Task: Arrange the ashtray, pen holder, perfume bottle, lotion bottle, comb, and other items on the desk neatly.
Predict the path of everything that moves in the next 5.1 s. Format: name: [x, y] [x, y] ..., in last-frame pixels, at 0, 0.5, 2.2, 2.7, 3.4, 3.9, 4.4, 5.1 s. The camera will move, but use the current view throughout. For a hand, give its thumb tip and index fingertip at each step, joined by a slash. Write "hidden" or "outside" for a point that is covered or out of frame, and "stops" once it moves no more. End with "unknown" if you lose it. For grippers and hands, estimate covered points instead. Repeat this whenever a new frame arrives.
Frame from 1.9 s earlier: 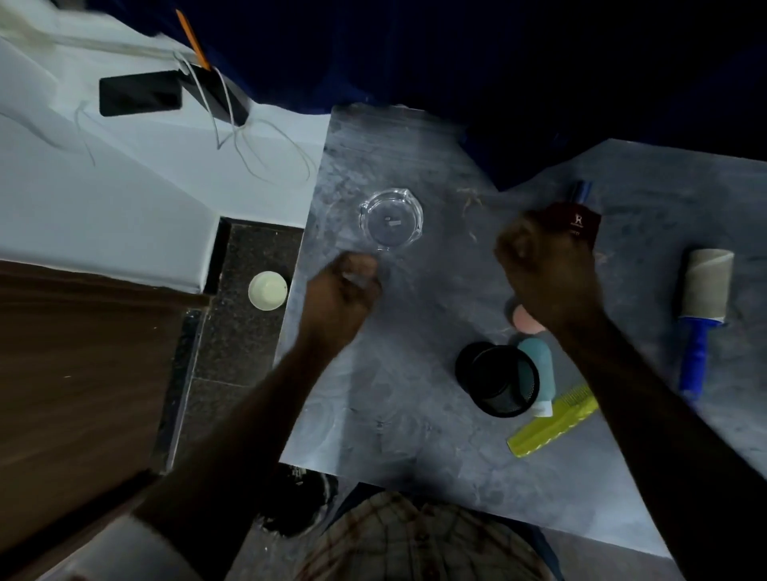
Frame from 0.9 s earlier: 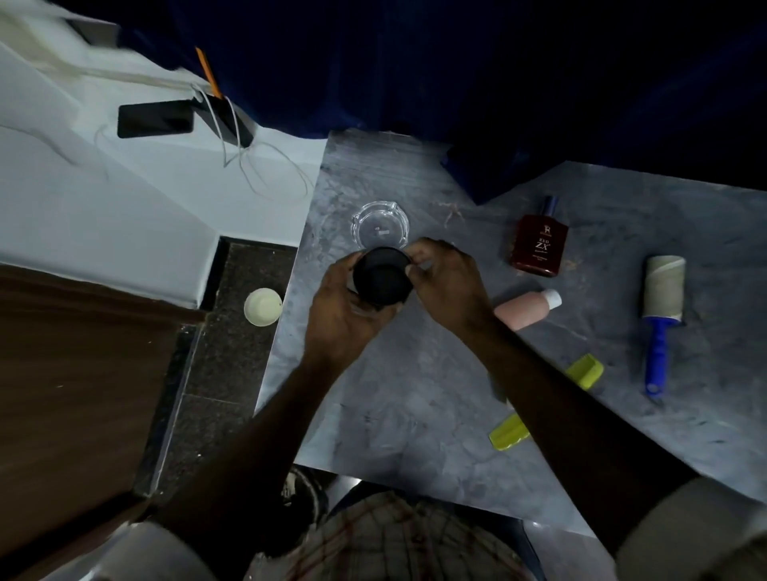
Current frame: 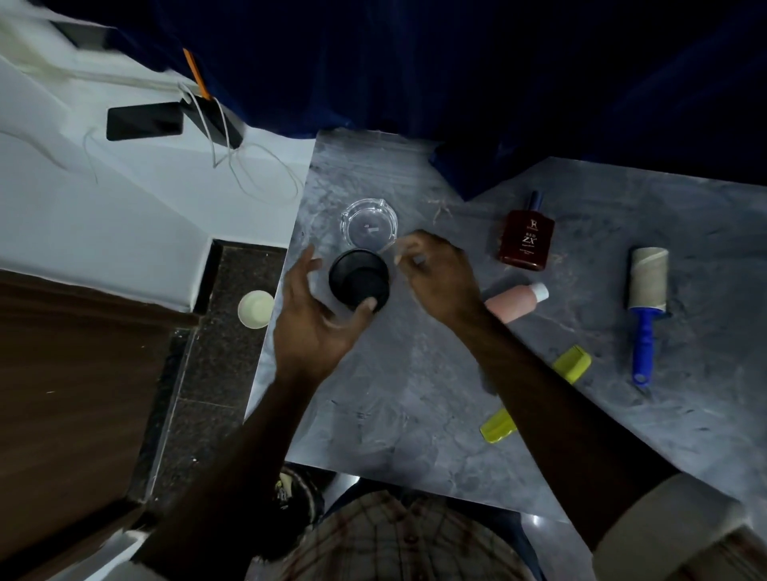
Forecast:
dark red perfume bottle: [527, 237] [531, 236] [437, 207] stops
pink lotion bottle: [514, 303] [514, 303] [514, 303] [514, 303] [514, 303] [514, 303] [499, 274] [431, 251]
left hand: [371, 300]/[312, 252] [513, 252]/[505, 240] unknown
right hand: [402, 258]/[399, 248] [547, 242]/[559, 236] [456, 219]/[456, 193] [454, 220]/[455, 194] [465, 225]/[467, 207] [531, 288]/[532, 280] [508, 290]/[513, 273] [438, 258]/[436, 237]

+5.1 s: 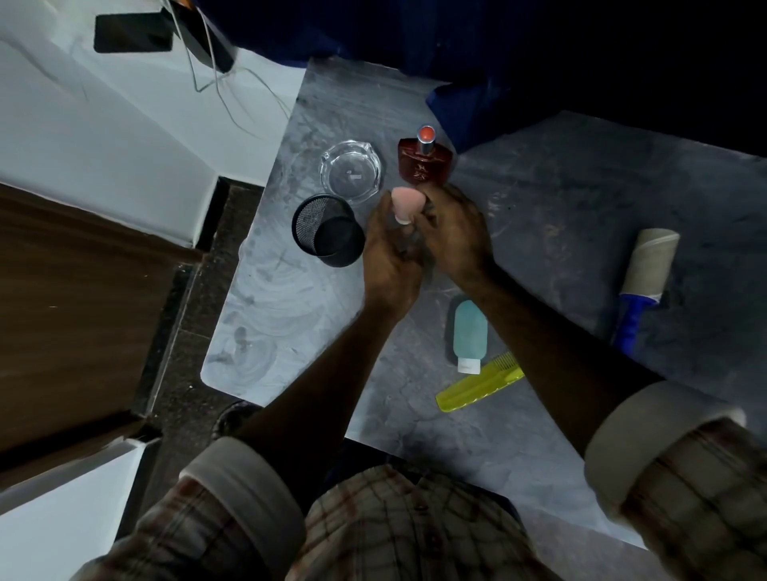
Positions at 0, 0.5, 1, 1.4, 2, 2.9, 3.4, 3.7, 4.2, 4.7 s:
teal lotion bottle: [470, 335] [470, 335] [470, 335] [470, 335] [449, 301] [392, 250] stops
left hand: [421, 239]/[391, 204] [414, 244]/[388, 204] [416, 240]/[392, 201] [407, 275]/[399, 244] [431, 333]/[437, 316] [392, 285]/[371, 244] [392, 285]/[373, 243] [393, 283]/[374, 242] [413, 373]/[422, 356] [451, 408]/[450, 386]
right hand: [414, 213]/[415, 190] [413, 212]/[416, 188] [415, 216]/[416, 191] [480, 242]/[482, 227] [454, 326]/[471, 308] [401, 265]/[405, 241] [399, 264]/[405, 241] [399, 264]/[404, 239] [530, 324]/[535, 295] [553, 365]/[571, 349]

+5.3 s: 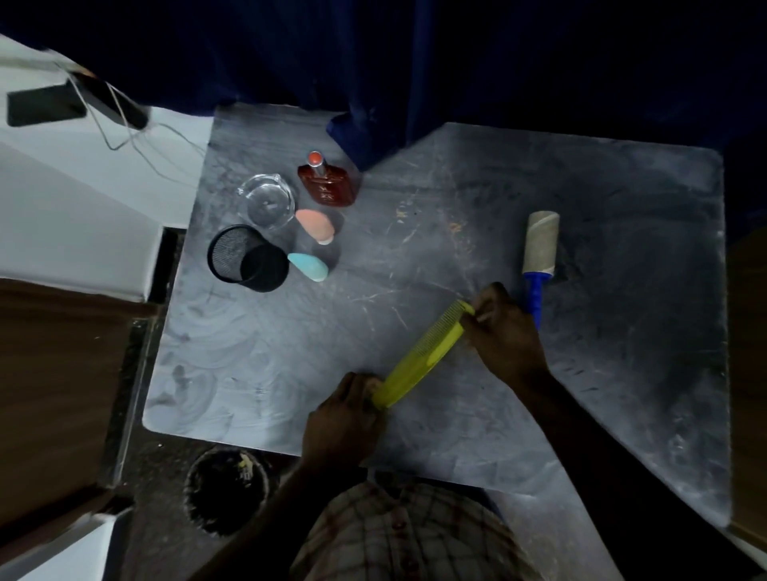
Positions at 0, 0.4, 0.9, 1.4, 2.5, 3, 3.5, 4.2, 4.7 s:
yellow comb: [422, 357] [378, 274] [365, 245] stops
lint roller with blue handle: [538, 271] [538, 271] [538, 271] [538, 271] [538, 271] [524, 262] [406, 255] stops
left hand: [386, 412]/[377, 391] [374, 344]/[352, 323] [368, 305]/[347, 292] [366, 306]/[347, 292] [482, 335]/[478, 318] [534, 315]/[520, 302] [413, 322]/[396, 291] [407, 310]/[398, 277] [397, 315]/[387, 271]
right hand: [463, 315]/[477, 310] [399, 226]/[405, 217] [382, 196]/[387, 182] [382, 195]/[389, 179] [562, 297]/[568, 299] [512, 302]/[518, 306] [397, 296]/[406, 295] [396, 286]/[410, 291] [400, 300]/[418, 303]

